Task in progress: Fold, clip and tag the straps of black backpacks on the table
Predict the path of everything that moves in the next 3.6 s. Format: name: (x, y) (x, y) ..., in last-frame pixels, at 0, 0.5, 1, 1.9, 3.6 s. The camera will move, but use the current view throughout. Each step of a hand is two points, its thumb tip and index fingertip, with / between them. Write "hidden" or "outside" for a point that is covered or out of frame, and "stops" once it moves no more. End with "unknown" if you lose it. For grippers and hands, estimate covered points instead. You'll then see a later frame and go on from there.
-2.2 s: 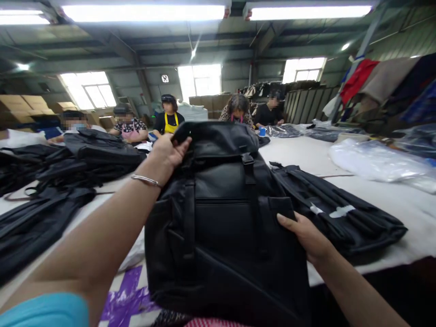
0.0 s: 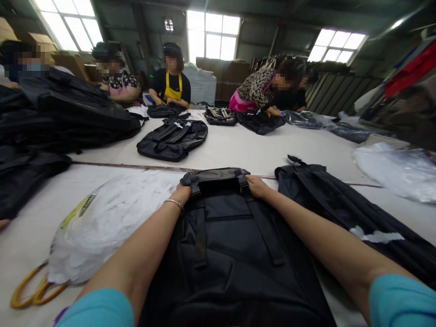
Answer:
black backpack with buckled flap: (232, 250) (232, 252) (231, 251) (226, 250) (240, 206)
left hand: (199, 182)/(196, 179) (200, 190)/(199, 185) (201, 194)/(198, 183) (200, 192)/(197, 186) (236, 202)/(241, 196)
right hand: (243, 182)/(242, 187) (214, 195)/(216, 190) (218, 183)/(214, 179) (225, 194)/(215, 188) (261, 269)/(263, 278)

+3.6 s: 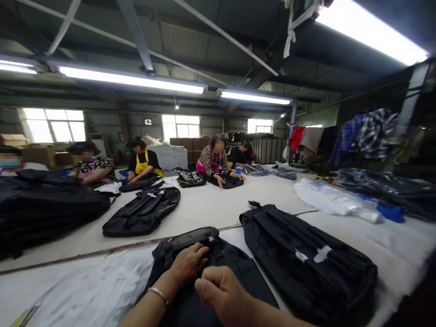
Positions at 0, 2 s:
black backpack with buckled flap: (215, 265) (195, 284)
black backpack with white-wrapped straps: (303, 254) (294, 245)
right hand: (195, 283)/(207, 304) (271, 262)/(266, 248)

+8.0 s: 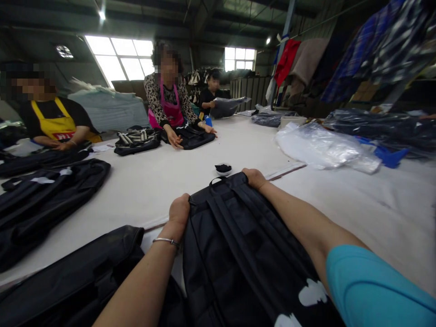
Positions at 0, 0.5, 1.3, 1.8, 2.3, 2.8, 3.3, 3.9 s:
black backpack with buckled flap: (92, 282) (92, 282) (92, 282) hidden hidden outside outside outside
black backpack with white-wrapped straps: (251, 254) (253, 257) (256, 248) (273, 269) (287, 261) stops
left hand: (186, 200)/(189, 201) (187, 204)/(189, 205) (175, 214)/(178, 210) unknown
right hand: (244, 178)/(242, 176) (247, 178)/(245, 177) (251, 184)/(250, 182) (209, 263)/(200, 242) unknown

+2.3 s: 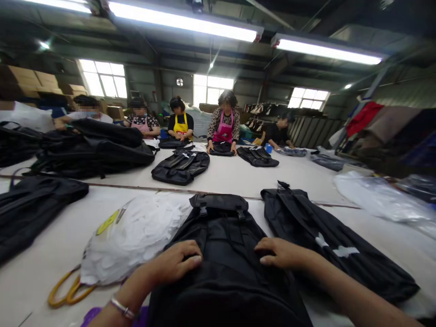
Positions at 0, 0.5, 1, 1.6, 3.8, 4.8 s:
black backpack with buckled flap: (223, 259) (225, 239) (222, 231) (224, 235) (231, 253) (234, 245)
left hand: (201, 256)/(203, 260) (198, 197)/(200, 189) (195, 194)/(195, 194) (195, 194)/(196, 193) unknown
right hand: (261, 256)/(253, 245) (242, 198)/(238, 192) (240, 195)/(238, 195) (239, 194)/(236, 193) (236, 230)/(240, 232) (252, 268)/(247, 277)

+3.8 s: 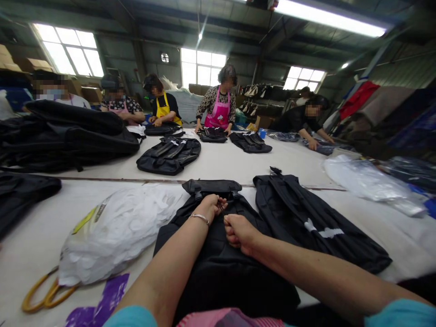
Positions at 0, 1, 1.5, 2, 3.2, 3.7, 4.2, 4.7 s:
black backpack with buckled flap: (219, 247) (222, 239) (223, 230) (224, 230) (220, 233) (219, 233) (220, 228) (222, 230)
right hand: (226, 222)/(229, 225) (240, 270)/(234, 279) unknown

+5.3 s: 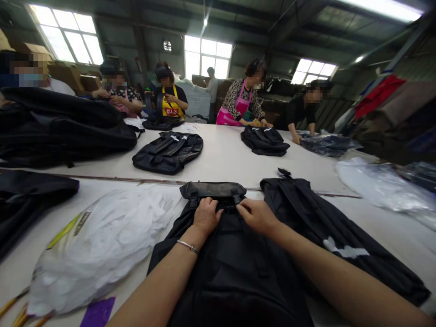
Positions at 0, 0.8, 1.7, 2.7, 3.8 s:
black backpack with buckled flap: (225, 254) (222, 258) (220, 260) (218, 257) (215, 256)
left hand: (221, 210)/(218, 204) (207, 200)/(210, 201) (210, 213)/(211, 211) (211, 208)/(212, 211) (207, 200)/(207, 200)
right hand: (237, 206)/(239, 211) (230, 226)/(231, 228) (267, 210)/(267, 214) (219, 212)/(214, 207) (213, 195)/(211, 196)

